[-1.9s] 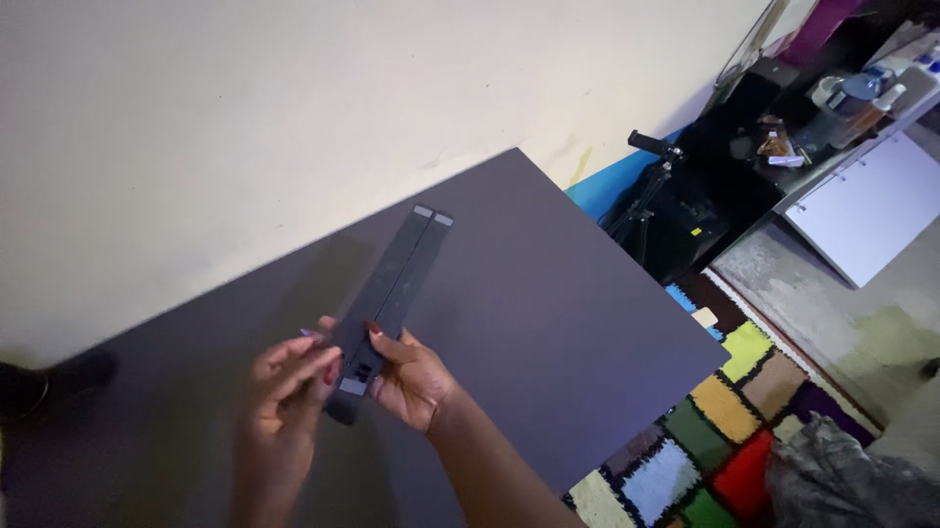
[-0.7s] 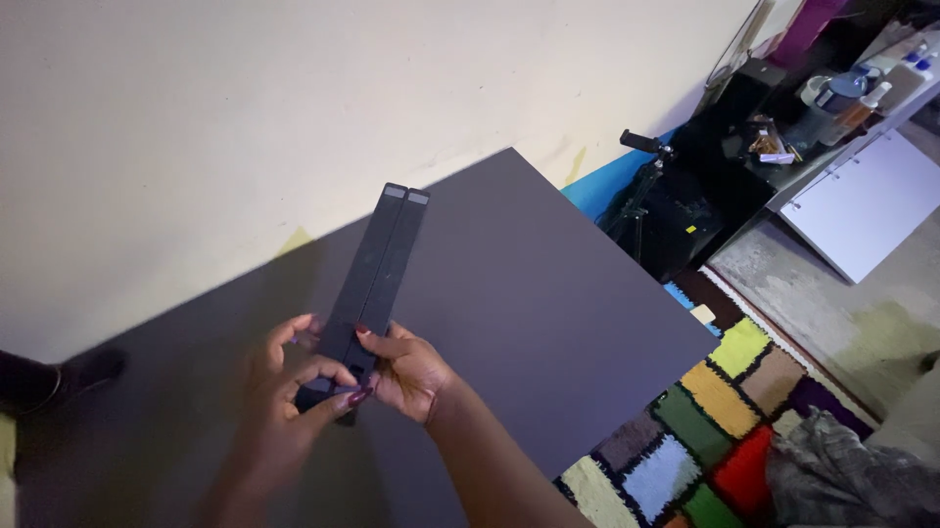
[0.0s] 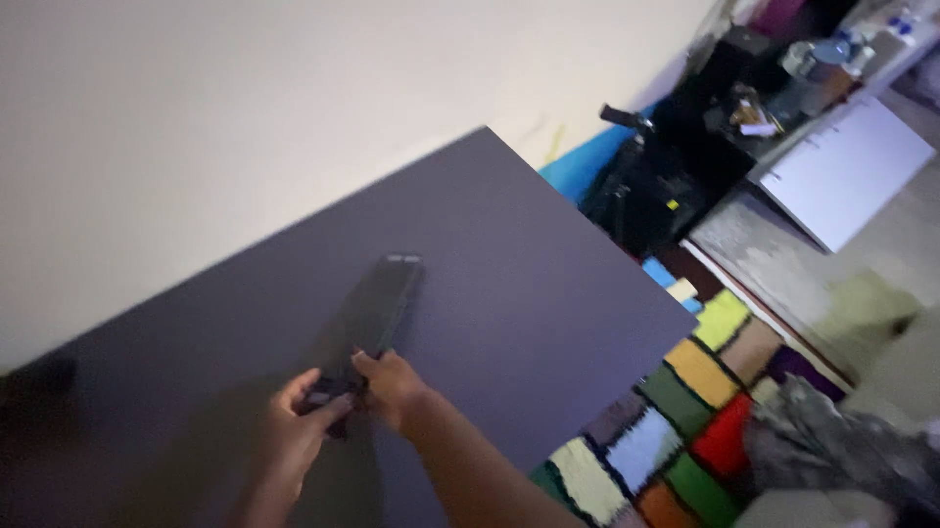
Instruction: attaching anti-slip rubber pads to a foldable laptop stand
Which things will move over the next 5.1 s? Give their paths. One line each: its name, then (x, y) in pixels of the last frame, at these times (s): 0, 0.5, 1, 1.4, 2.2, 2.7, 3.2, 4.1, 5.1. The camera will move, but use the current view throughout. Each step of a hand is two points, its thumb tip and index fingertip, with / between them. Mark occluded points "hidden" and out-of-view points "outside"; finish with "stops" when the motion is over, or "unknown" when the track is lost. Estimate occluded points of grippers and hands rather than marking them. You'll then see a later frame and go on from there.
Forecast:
black foldable laptop stand: (373, 331) (361, 324) (344, 321) stops
wooden drawer with dark front: hidden (567, 470) (567, 470) (567, 470) outside outside (565, 495) stops
left hand: (349, 396)/(317, 372) (363, 397)/(341, 367) (516, 519)/(539, 496) (504, 525)/(510, 482) outside/(533, 496) outside/(538, 516) (519, 468)/(536, 440) (516, 414)/(535, 382) (516, 403)/(524, 384)
right hand: (360, 350)/(358, 360) (447, 371)/(438, 362) (505, 456)/(491, 446) (528, 449)/(528, 448) (576, 508)/outside outside (548, 525)/(544, 502) (524, 470)/(529, 447) (547, 451)/(552, 443)

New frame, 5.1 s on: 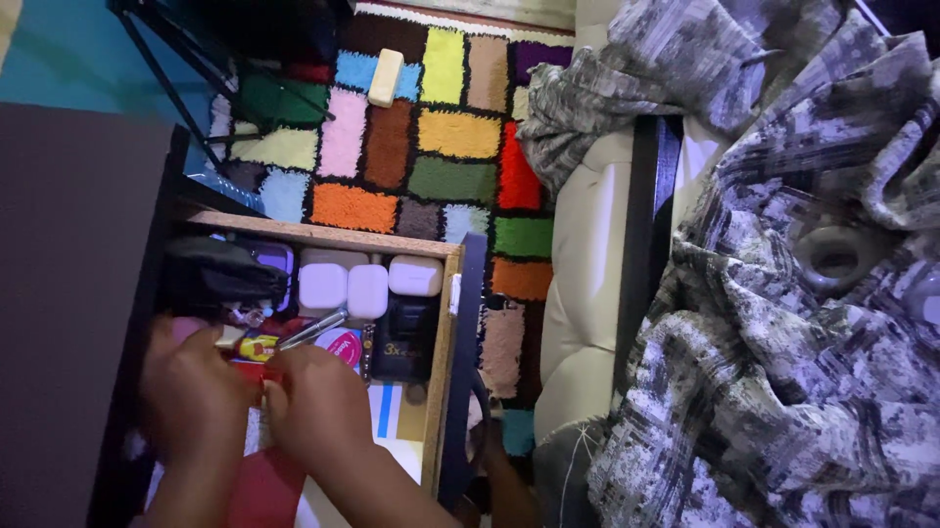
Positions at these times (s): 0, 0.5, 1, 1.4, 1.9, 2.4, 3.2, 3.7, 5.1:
small black sheet of adhesive pads: hidden (212, 405) outside outside hidden hidden outside outside (201, 444)
wooden drawer with dark front: (316, 374) (316, 374) (316, 374) (316, 374) (316, 374) (316, 374) (316, 374) (316, 374) (212, 431)
left hand: (224, 359)/(218, 330) (191, 435)/(217, 418) outside outside unknown
right hand: (268, 389)/(272, 373) (261, 378)/(251, 382) outside outside unknown

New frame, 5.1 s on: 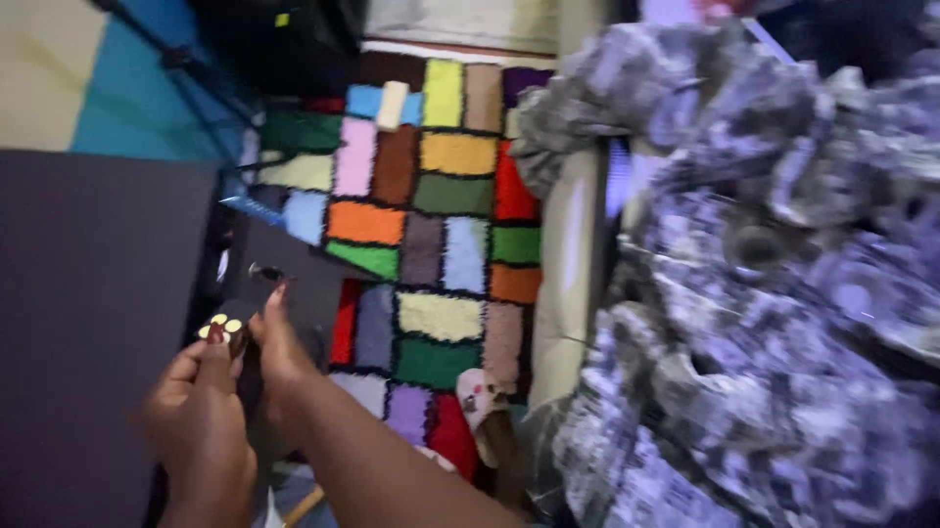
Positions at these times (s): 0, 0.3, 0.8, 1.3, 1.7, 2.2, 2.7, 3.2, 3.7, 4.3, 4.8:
small black sheet of adhesive pads: (225, 326) (184, 307) (12, 320) outside outside outside outside outside outside outside outside
wooden drawer with dark front: (235, 337) (238, 303) (152, 296) hidden hidden hidden hidden hidden hidden hidden hidden
left hand: (213, 337)/(230, 335) (174, 322)/(198, 318) outside/(14, 346) outside outside outside outside outside outside outside outside
right hand: (278, 291)/(213, 328) (265, 264)/(203, 300) (70, 296)/(64, 314) outside outside outside outside outside outside outside outside

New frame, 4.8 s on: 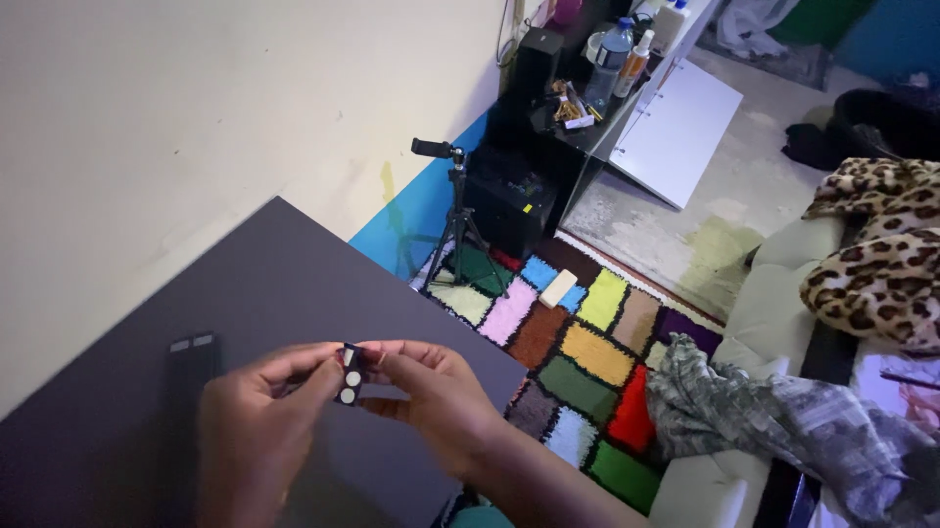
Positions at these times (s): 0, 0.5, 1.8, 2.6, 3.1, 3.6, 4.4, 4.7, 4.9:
black foldable laptop stand: (185, 425) (185, 425) (185, 425) (185, 425) (185, 425) (161, 453) (183, 513) outside outside
small black sheet of adhesive pads: (351, 377) (356, 376) (364, 387) (359, 385) (362, 386) stops
small black rubber pad: hidden hidden hidden (340, 358) (308, 387) (149, 470) (210, 423) (332, 392) (402, 382)
left hand: (331, 362)/(330, 345) (323, 362)/(349, 356) (331, 359)/(350, 366) (328, 364)/(333, 357) (298, 395)/(305, 390) (137, 479)/(144, 475) (188, 422)/(206, 422) (316, 396)/(327, 388) (389, 387)/(397, 389)
right hand: (381, 352)/(358, 354) (393, 352)/(366, 360) (404, 367)/(371, 367) (378, 374)/(365, 375) (376, 372)/(379, 370) (211, 463)/(230, 466) (291, 420)/(259, 442) (372, 427)/(386, 373) (443, 428)/(437, 377)

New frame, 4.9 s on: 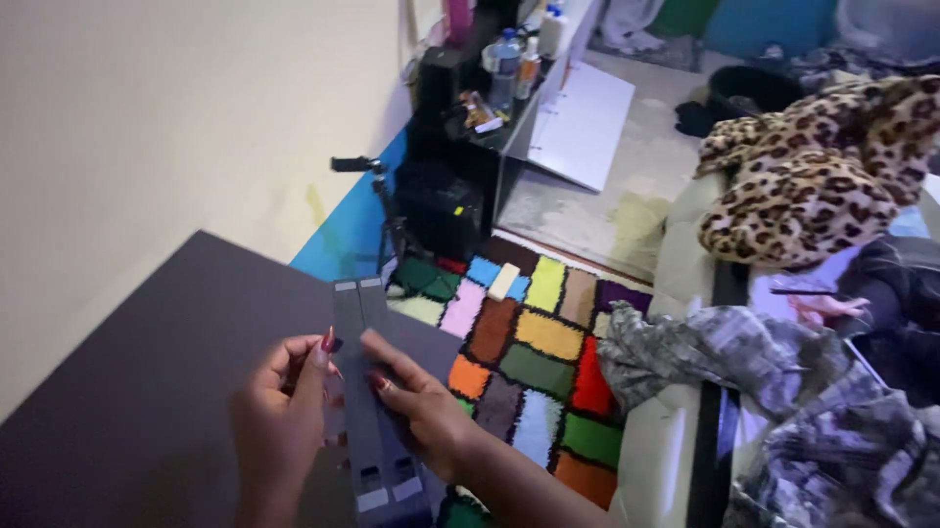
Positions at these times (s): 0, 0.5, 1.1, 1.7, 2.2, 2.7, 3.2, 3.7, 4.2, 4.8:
black foldable laptop stand: (376, 403) (580, 346) (594, 336) (578, 335) (565, 333) (576, 324) (573, 335) (538, 317) (518, 312) (521, 318)
small black rubber pad: (335, 345) (488, 312) (509, 309) (501, 317) (483, 315) (478, 318) (465, 319) (438, 292) (450, 302) (451, 314)
left hand: (323, 350)/(331, 353) (491, 314)/(485, 305) (513, 330)/(518, 316) (483, 338)/(507, 315) (485, 338)/(497, 316) (464, 326)/(457, 334) (455, 324)/(446, 332) (426, 291)/(422, 303) (438, 305)/(436, 313) (438, 320)/(431, 319)
right hand: (381, 380)/(371, 342) (514, 319)/(481, 332) (512, 309)/(496, 318) (501, 313)/(485, 322) (487, 317)/(483, 322) (490, 323)/(485, 330) (486, 335)/(478, 329) (460, 356)/(490, 305) (463, 337)/(453, 315) (477, 324)/(455, 320)

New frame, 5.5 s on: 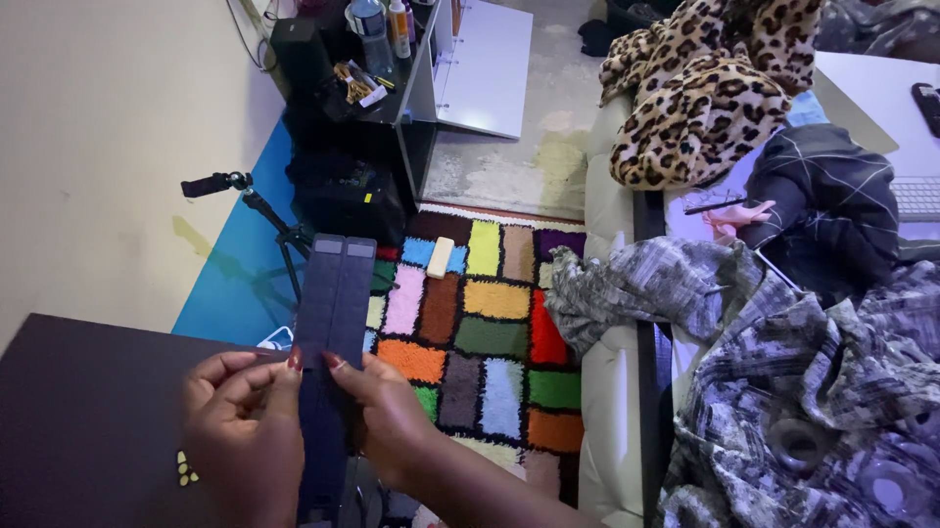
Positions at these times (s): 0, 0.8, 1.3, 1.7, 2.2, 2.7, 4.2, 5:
left hand: (294, 366)/(284, 369) (293, 370)/(284, 374) (291, 375)/(282, 377) (294, 374)/(286, 376) (293, 372)/(283, 376) (293, 371)/(285, 378) (280, 358)/(290, 364) (252, 348)/(297, 349)
right hand: (338, 364)/(320, 357) (324, 373)/(314, 371) (329, 376)/(316, 371) (326, 376)/(315, 371) (325, 376)/(318, 377) (319, 370)/(315, 373) (338, 371)/(315, 374) (355, 364)/(318, 377)

